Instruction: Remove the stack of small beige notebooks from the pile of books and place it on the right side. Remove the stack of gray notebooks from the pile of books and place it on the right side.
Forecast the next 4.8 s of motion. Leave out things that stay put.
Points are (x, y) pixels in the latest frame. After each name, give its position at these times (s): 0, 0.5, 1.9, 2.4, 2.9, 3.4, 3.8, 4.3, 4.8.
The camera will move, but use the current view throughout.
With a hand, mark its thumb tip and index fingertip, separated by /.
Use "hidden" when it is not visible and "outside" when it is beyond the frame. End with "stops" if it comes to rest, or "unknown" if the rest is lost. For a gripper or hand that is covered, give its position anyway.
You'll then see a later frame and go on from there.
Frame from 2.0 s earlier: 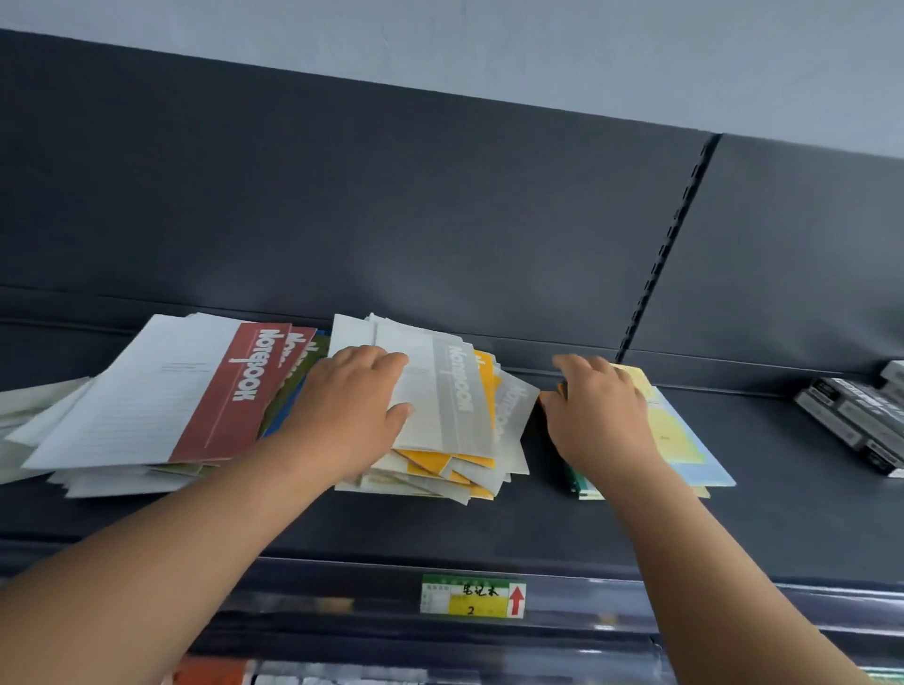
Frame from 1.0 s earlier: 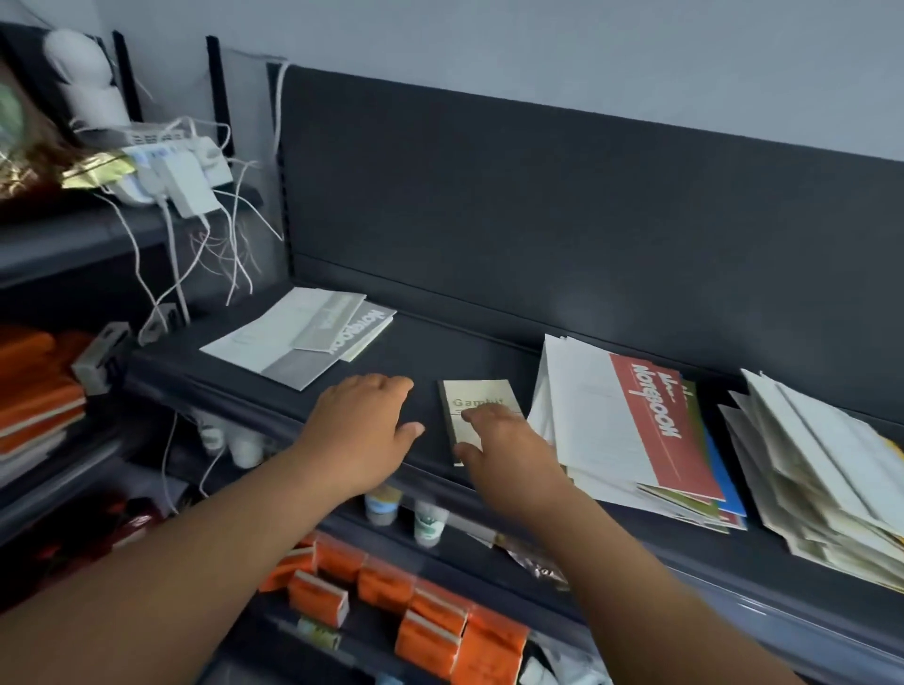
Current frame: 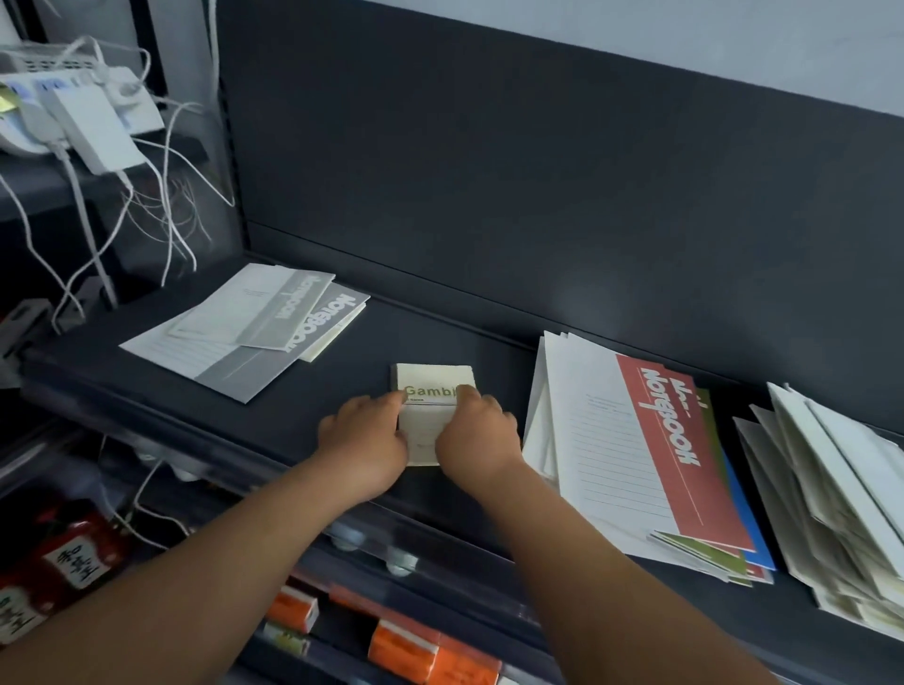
small beige Gambit notebook: (432, 407) (423, 386) outside outside outside stops
left hand: (399, 422)/(405, 381) (373, 397)/(365, 364) outside outside outside/(882, 427) (575, 434)/(544, 358) (219, 405)/(197, 334) (185, 336)/(166, 283) (232, 307)/(209, 274)
right hand: (457, 436)/(458, 403) (476, 406)/(477, 350) outside outside outside (655, 435)/(658, 377) (360, 414)/(389, 357) (306, 362)/(343, 332) (305, 334)/(338, 323)

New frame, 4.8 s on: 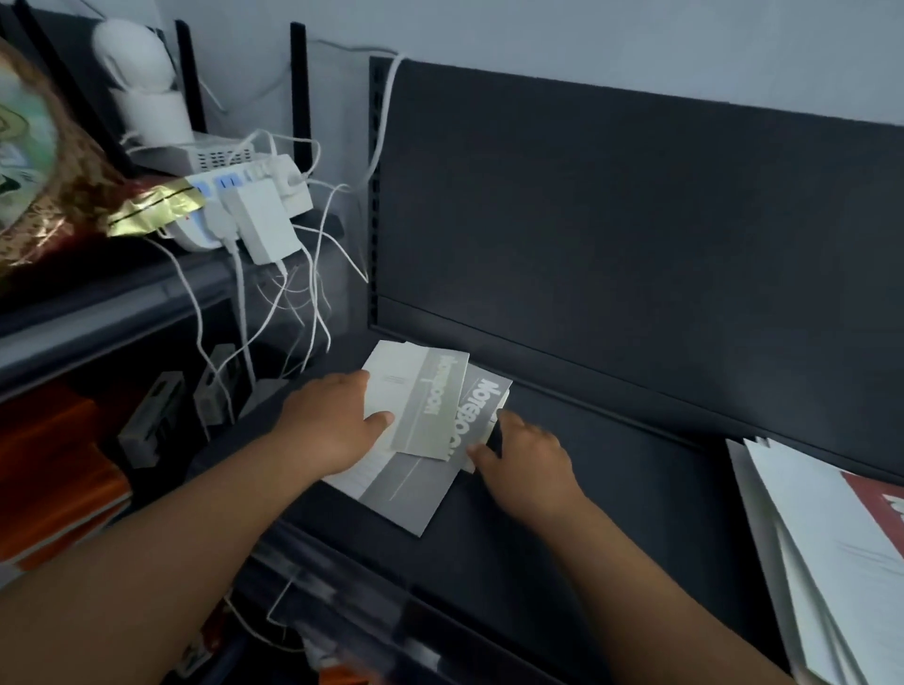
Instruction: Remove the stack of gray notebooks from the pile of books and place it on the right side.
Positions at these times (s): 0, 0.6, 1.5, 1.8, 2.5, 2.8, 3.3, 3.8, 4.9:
large gray and white notebook: (403, 477) (393, 475) (364, 402) (383, 414) (442, 418) (505, 424) (759, 529) outside (880, 558)
medium gray notebook: (415, 400) (433, 401) (503, 427) (549, 416) (591, 431) (662, 437) outside outside outside
left hand: (393, 408)/(363, 367) (421, 409)/(394, 364) (330, 350)/(349, 348) (343, 365)/(363, 369) (414, 361)/(439, 337) (462, 359)/(488, 329) (698, 449)/(738, 411) (903, 524)/outside outside
right hand: (470, 441)/(495, 422) (455, 398)/(493, 380) (527, 431)/(548, 419) (574, 433)/(574, 420) (616, 454)/(612, 442) (694, 472)/(690, 457) outside outside outside

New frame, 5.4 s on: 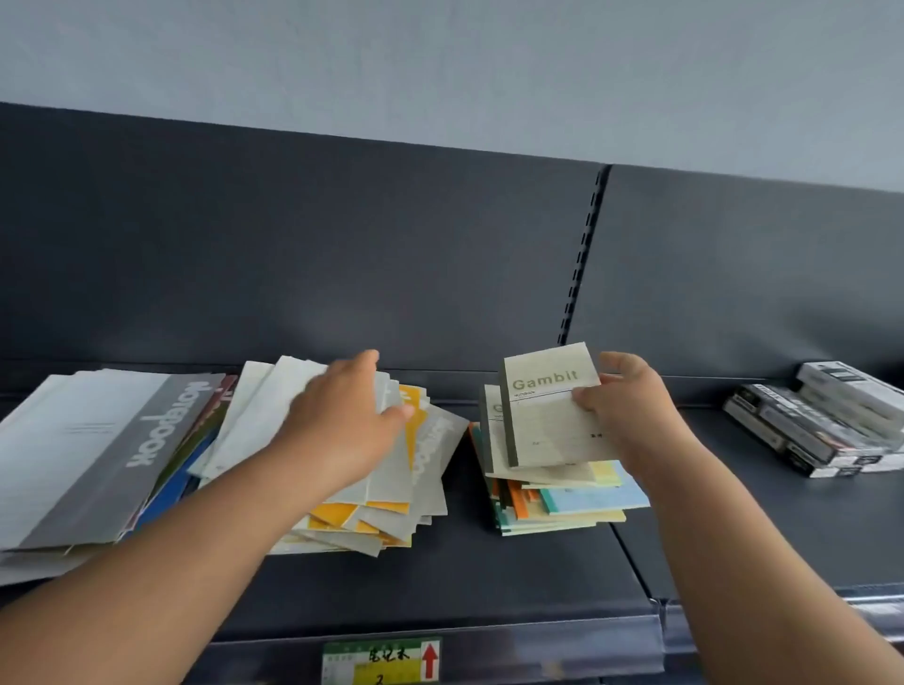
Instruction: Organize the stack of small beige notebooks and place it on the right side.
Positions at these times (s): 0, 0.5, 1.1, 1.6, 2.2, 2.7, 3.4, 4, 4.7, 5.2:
small beige Gambit notebook: (554, 405) (545, 430) (588, 434) (600, 425) (726, 401) (761, 414) (797, 436) (787, 442) (772, 445) (775, 445)
stack of small beige notebooks: (562, 483) (562, 483) (559, 453) (563, 441) (680, 414) (717, 415) (748, 423) (745, 429) stops
left hand: (407, 397)/(373, 344) (528, 419)/(495, 426) (541, 429)/(529, 423) (549, 427)/(536, 396) (679, 388)/(599, 341) (710, 426)/(624, 350) (761, 420)/(694, 338) (744, 420)/(703, 355) (735, 435)/(671, 363) (728, 436)/(670, 368)
right hand: (582, 391)/(594, 357) (564, 421)/(599, 405) (574, 430)/(570, 427) (585, 421)/(575, 394) (709, 416)/(664, 391) (748, 440)/(710, 403) (774, 421)/(752, 351) (742, 421)/(738, 357) (746, 432)/(732, 371) (759, 435)/(725, 372)

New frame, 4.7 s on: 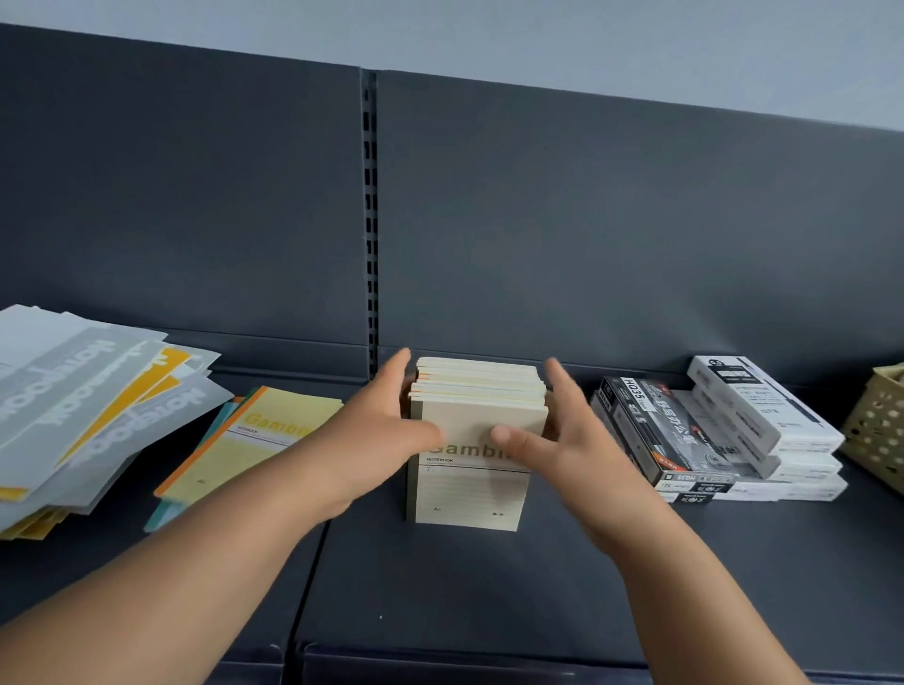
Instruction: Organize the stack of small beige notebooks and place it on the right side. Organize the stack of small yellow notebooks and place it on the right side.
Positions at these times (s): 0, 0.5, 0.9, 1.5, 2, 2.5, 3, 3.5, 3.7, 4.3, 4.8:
small beige Gambit notebook: (473, 463) (470, 464) (470, 463) (437, 438) (413, 412) stops
stack of small beige notebooks: (475, 441) (471, 439) (471, 440) (437, 438) (412, 418) stops
stack of small yellow notebooks: (247, 445) (247, 445) (247, 445) (247, 445) (247, 445) (247, 445) (247, 445) (247, 445) (236, 460) (244, 460) (231, 425)
left hand: (453, 444)/(431, 343) (439, 444)/(433, 348) (443, 436)/(426, 340) (405, 405)/(379, 334) (395, 385)/(384, 367) (376, 380)/(374, 376) (359, 354)/(337, 317) (230, 406)/(211, 373) (220, 443)/(206, 432) (200, 476)/(213, 460) (162, 467)/(191, 405)
right hand: (482, 440)/(517, 358) (469, 448)/(508, 359) (477, 442)/(509, 355) (460, 409)/(462, 385) (429, 383)/(433, 393) (425, 385)/(438, 393) (419, 344)/(449, 326) (252, 423)/(297, 376) (252, 454)/(303, 397) (273, 495)/(276, 445) (255, 450)/(264, 406)

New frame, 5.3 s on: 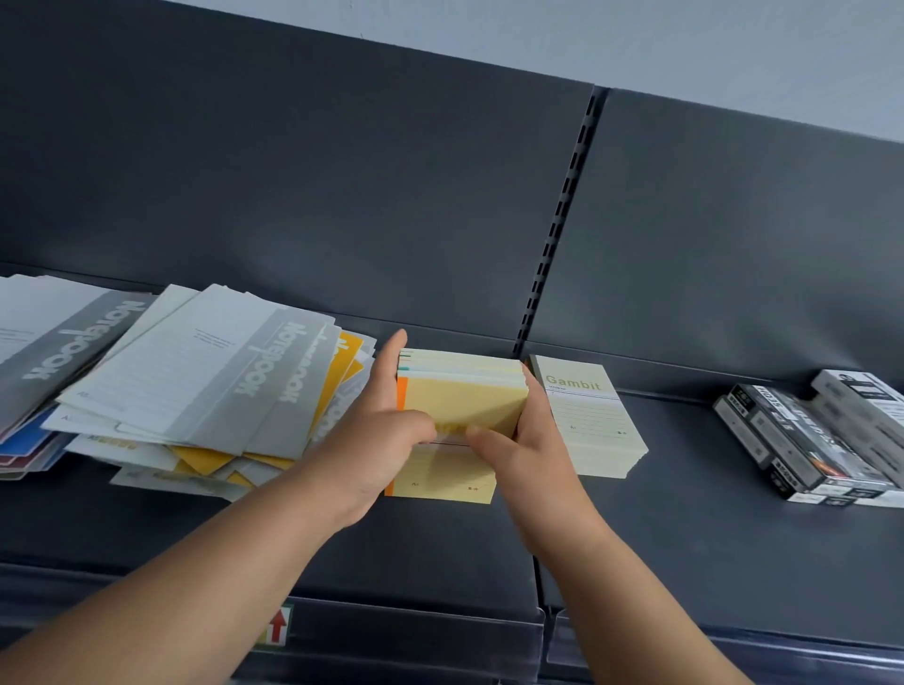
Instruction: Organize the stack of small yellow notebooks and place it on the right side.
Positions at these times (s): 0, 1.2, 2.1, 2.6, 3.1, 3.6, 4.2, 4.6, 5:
small beige Gambit notebook: (588, 404) (588, 404) (588, 404) (588, 404) (588, 404) (588, 404) (578, 404) (575, 400) (599, 371)
stack of small beige notebooks: (589, 417) (589, 417) (589, 417) (589, 417) (589, 417) (589, 417) (580, 415) (576, 412) (596, 385)
stack of small yellow notebooks: (455, 424) (451, 395) (452, 401) (456, 397) (460, 395) (450, 435) stops
left hand: (441, 431)/(413, 318) (418, 363)/(420, 386) (439, 385)/(421, 366) (425, 436)/(418, 380) (445, 436)/(432, 368) (565, 378)/(552, 382) (544, 423)/(539, 415) (548, 426)/(547, 417) (573, 393)/(579, 391)
right hand: (465, 433)/(486, 359) (491, 384)/(479, 391) (470, 397)/(478, 388) (495, 442)/(496, 394) (491, 436)/(496, 395) (623, 383)/(640, 368) (607, 410)/(598, 413) (605, 395)/(593, 401) (627, 368)/(611, 380)

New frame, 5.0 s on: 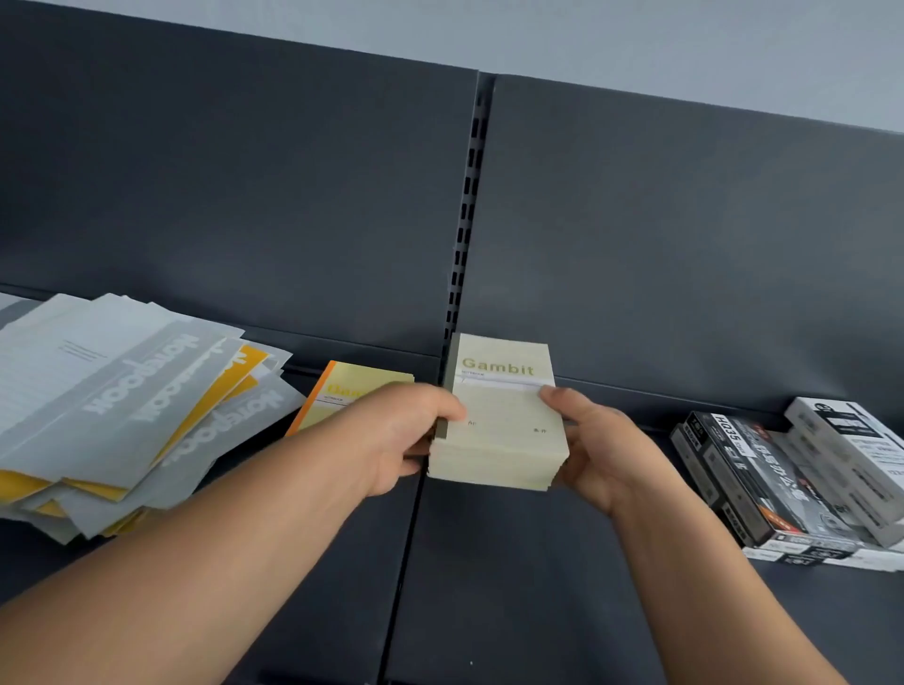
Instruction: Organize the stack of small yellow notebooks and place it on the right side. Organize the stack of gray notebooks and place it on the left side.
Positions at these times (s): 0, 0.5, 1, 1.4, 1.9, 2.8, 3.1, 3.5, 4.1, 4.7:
small beige Gambit notebook: (501, 395) (375, 353) (369, 386) (365, 385) (374, 386) (395, 370) stops
stack of small beige notebooks: (499, 411) (373, 369) (369, 399) (369, 400) (381, 404) (404, 395) stops
left hand: (459, 421)/(468, 418) (315, 362)/(334, 363) (302, 392)/(322, 388) (301, 476)/(304, 397) (293, 453)/(314, 364) (98, 424)/(79, 352) outside outside outside outside
right hand: (534, 393)/(522, 405) (405, 352)/(400, 365) (393, 385)/(381, 400) (324, 474)/(327, 417) (342, 473)/(370, 417) (125, 428)/(167, 366) outside outside outside outside

